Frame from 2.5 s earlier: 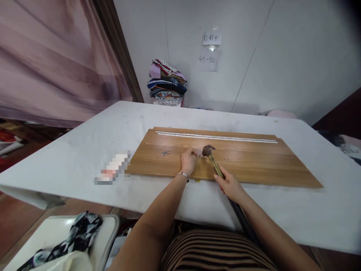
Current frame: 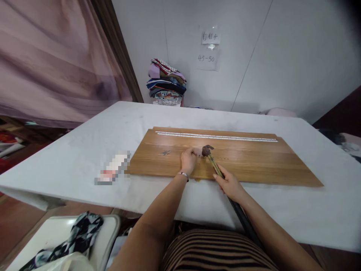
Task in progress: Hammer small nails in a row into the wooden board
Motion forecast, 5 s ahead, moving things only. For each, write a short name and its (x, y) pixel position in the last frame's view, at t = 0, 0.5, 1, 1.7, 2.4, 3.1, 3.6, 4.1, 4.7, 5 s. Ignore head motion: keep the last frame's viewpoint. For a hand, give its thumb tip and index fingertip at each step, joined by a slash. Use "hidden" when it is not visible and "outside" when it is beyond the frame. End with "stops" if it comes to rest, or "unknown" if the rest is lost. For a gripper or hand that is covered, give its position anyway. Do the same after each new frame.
left hand: (192, 156)/(197, 156) (192, 156)/(196, 156) (192, 156)/(196, 156) (192, 156)/(196, 156) (192, 156)/(196, 156) (192, 156)/(196, 156) (192, 156)/(196, 156) (192, 156)/(196, 156) (192, 153)/(195, 150) (193, 151)/(195, 149)

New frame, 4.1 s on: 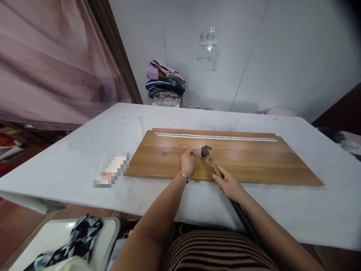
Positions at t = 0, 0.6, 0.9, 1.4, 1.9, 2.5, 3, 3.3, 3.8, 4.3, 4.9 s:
left hand: (191, 157)/(196, 157) (191, 153)/(194, 150) stops

